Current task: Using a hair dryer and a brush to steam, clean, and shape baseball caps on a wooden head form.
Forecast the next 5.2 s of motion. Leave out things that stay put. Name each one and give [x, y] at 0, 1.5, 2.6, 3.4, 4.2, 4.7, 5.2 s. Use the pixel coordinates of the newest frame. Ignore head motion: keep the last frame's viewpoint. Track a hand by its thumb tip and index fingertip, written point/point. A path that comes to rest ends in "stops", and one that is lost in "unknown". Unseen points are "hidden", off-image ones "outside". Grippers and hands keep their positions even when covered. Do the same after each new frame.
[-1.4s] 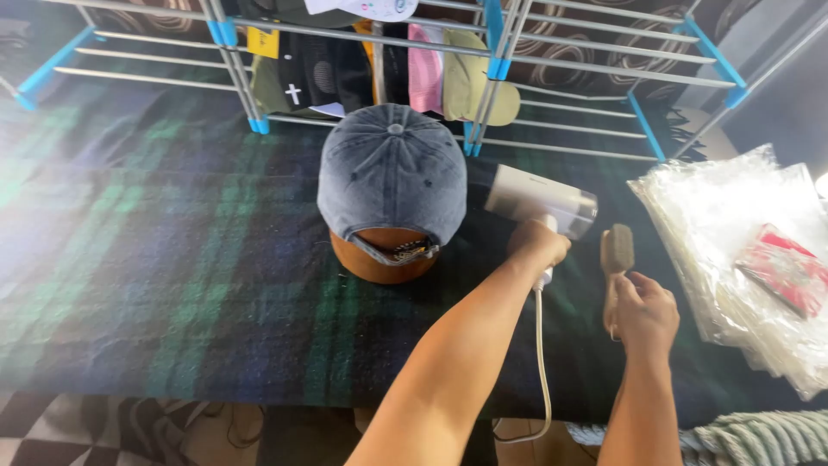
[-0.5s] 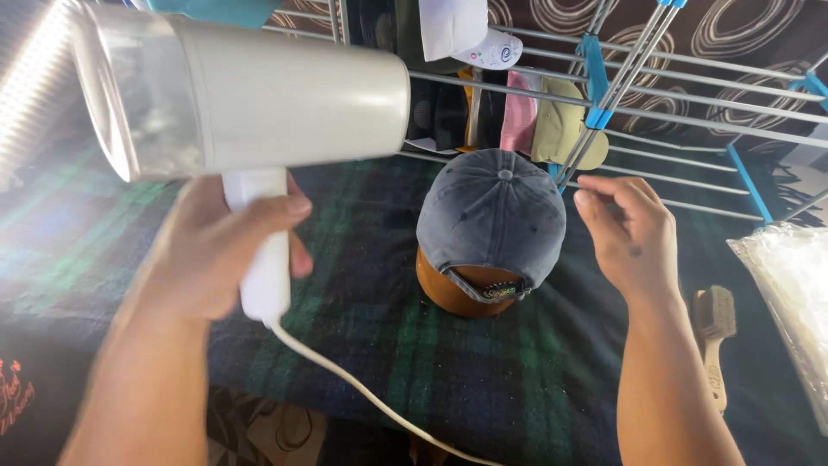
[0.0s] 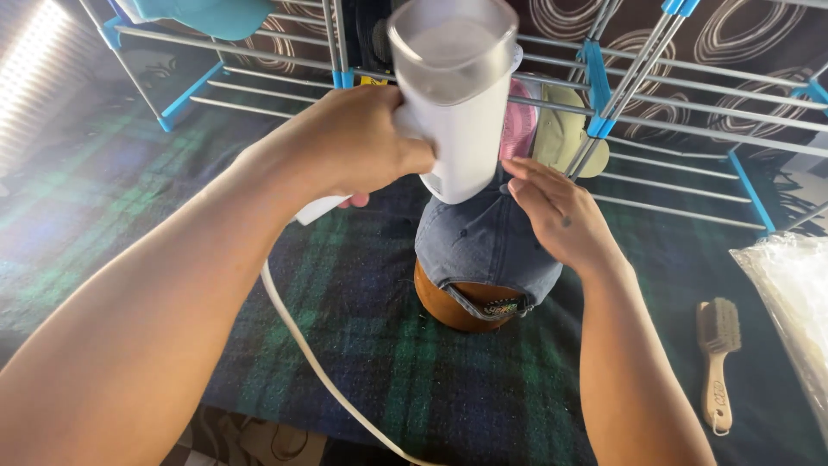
white handheld steamer dryer: [455, 104] [361, 175] [461, 118] [355, 208] [526, 135] [405, 174] [368, 274]
left hand: [432, 156]/[411, 143] [354, 216]/[352, 224] [420, 165]/[401, 174] [350, 247]/[352, 252] [438, 203]/[441, 183] [398, 251]/[396, 224] [375, 316]/[381, 295]
right hand: [514, 181]/[502, 161] [523, 194]/[506, 169] [534, 189]/[519, 166] [535, 197]/[521, 169] [525, 142]/[510, 141] [507, 158]/[497, 164] [497, 161]/[486, 171]

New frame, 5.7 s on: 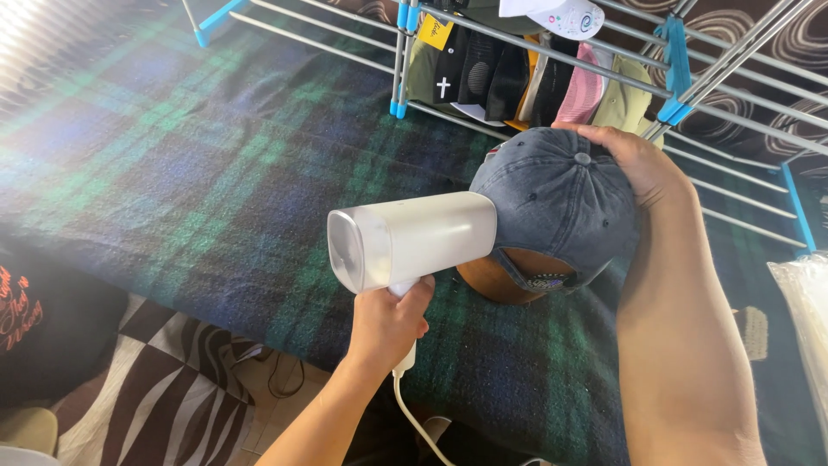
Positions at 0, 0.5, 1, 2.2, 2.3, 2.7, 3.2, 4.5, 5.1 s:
white handheld steamer dryer: [414, 241] [402, 247] [431, 229] [436, 237] [429, 240] [409, 252] [379, 244] [578, 55] [433, 116]
left hand: [424, 283]/[421, 314] [417, 282]/[411, 281] [453, 270]/[452, 317] [461, 276]/[467, 287] [455, 278]/[455, 285] [435, 288]/[434, 288] [410, 282]/[413, 280] [550, 114]/[518, 90] [420, 166]/[405, 166]

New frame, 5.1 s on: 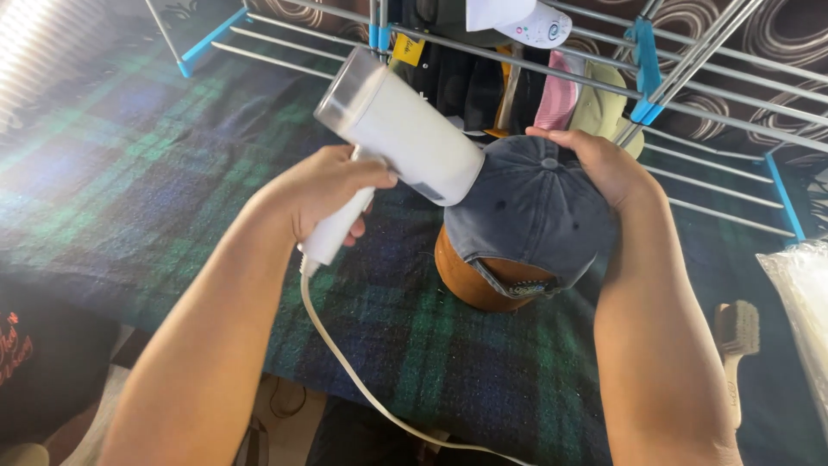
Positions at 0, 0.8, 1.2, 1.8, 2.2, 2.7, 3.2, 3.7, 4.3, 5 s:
white handheld steamer dryer: [399, 132] [399, 223] [384, 264] [628, 280] [710, 180] [625, 133] [643, 191] [601, 321] [635, 131] [587, 318]
left hand: [388, 181]/[377, 182] [416, 273]/[419, 251] [404, 306]/[406, 326] [582, 381]/[580, 292] [573, 345]/[577, 291] [506, 303]/[515, 293] [507, 305]/[511, 298] [504, 309]/[510, 298] [499, 310]/[509, 296] [485, 306]/[503, 296]
right hand: [542, 132]/[518, 133] [553, 126]/[526, 138] [544, 126]/[519, 128] [594, 419]/[562, 340] [660, 273]/[682, 237] [650, 204]/[656, 187] [640, 277]/[657, 220] [624, 404]/[654, 401] [650, 214]/[654, 175] [604, 392]/[624, 394]

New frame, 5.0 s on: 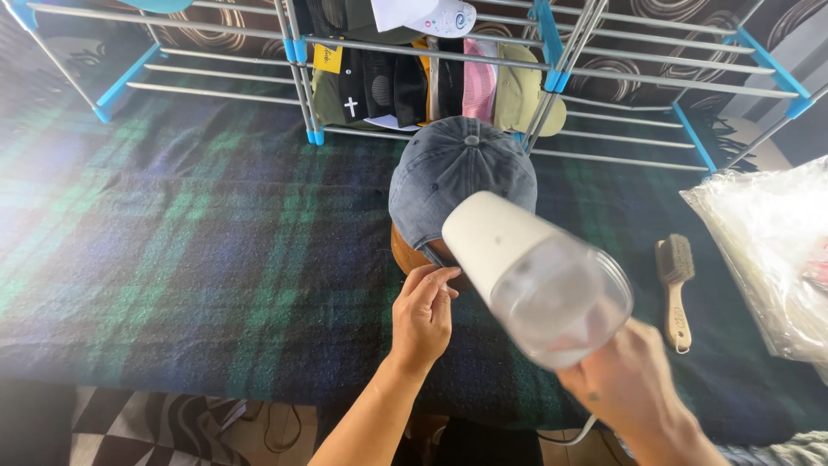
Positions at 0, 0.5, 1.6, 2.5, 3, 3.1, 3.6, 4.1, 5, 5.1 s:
white handheld steamer dryer: [533, 274] [615, 174] [610, 123] [610, 260] [614, 240] [621, 214] [589, 178] [642, 145] [577, 139] [578, 149]
left hand: [442, 285]/[456, 271] [458, 276]/[466, 255] [442, 110]/[448, 117] [445, 113]/[434, 109] [438, 128]/[435, 118] stops
right hand: [560, 338]/[577, 335] [603, 235]/[598, 245] [612, 189]/[608, 164] [585, 307]/[578, 304] [597, 280]/[581, 286] [614, 251]/[589, 273] [597, 205]/[580, 220] [647, 199]/[648, 224] [598, 163]/[589, 184] [592, 171]/[582, 194]

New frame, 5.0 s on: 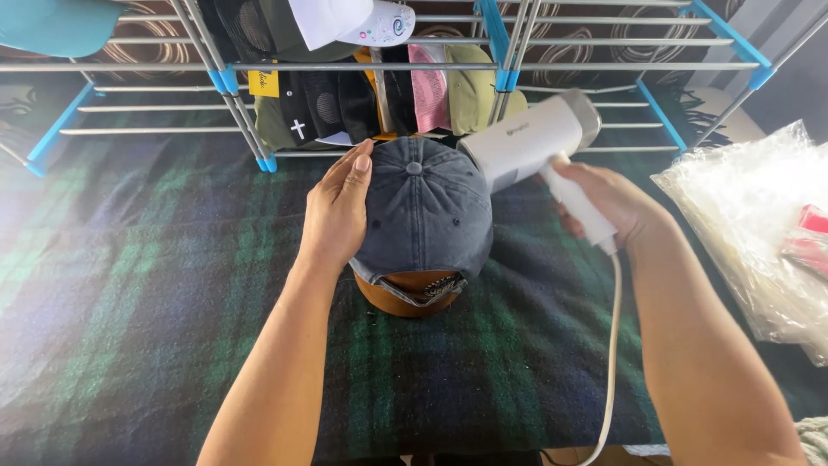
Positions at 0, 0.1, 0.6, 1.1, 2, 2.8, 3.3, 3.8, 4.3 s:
white handheld steamer dryer: [533, 142] [536, 152] [576, 131] [560, 219] [507, 153] [558, 299] [583, 281] [413, 190] [514, 338]
left hand: [366, 154]/[374, 141] [367, 154]/[375, 142] [364, 154]/[371, 141] [361, 156]/[371, 143] [365, 154]/[372, 142] [360, 157]/[369, 140] [356, 154]/[367, 139] [340, 226]/[337, 188] [344, 244]/[338, 207]
right hand: [557, 166]/[552, 188] [553, 175]/[546, 199] [597, 170]/[579, 177] [572, 253]/[552, 258] [552, 182]/[543, 146] [537, 336]/[533, 334] [580, 326]/[571, 371] [483, 226]/[493, 172] [526, 391]/[541, 364]

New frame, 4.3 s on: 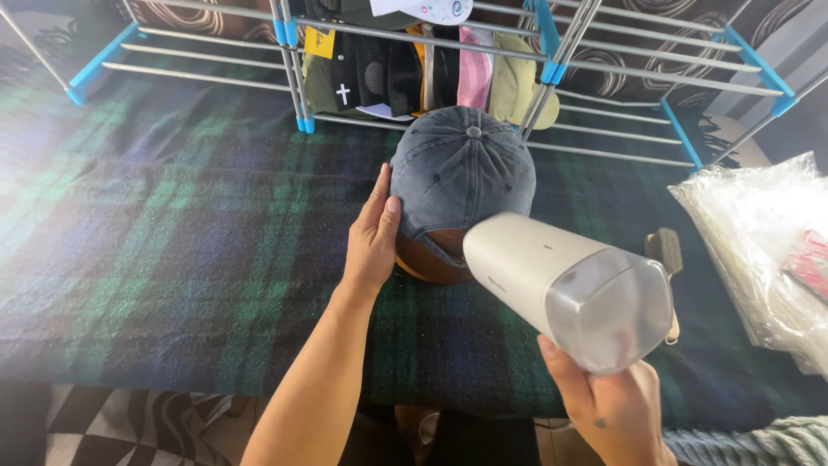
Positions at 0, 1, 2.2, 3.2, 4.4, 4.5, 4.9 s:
white handheld steamer dryer: [567, 287] [639, 227] [615, 205] stops
blue-gray Barcelona baseball cap: [462, 173] [462, 173] [501, 163] [489, 28] [466, 197] [464, 201] [462, 208]
left hand: [394, 199]/[386, 168] [390, 203]/[381, 180] [486, 28]/[497, 8] [483, 83]/[472, 16] [431, 297]/[447, 275] [427, 307]/[442, 286] [423, 316]/[439, 297]
right hand: [552, 354]/[565, 334] [634, 264]/[619, 275] [683, 177]/[684, 178] [523, 28]/[541, 40] [511, 291]/[496, 282] [500, 303]/[489, 293] [491, 315]/[482, 301]

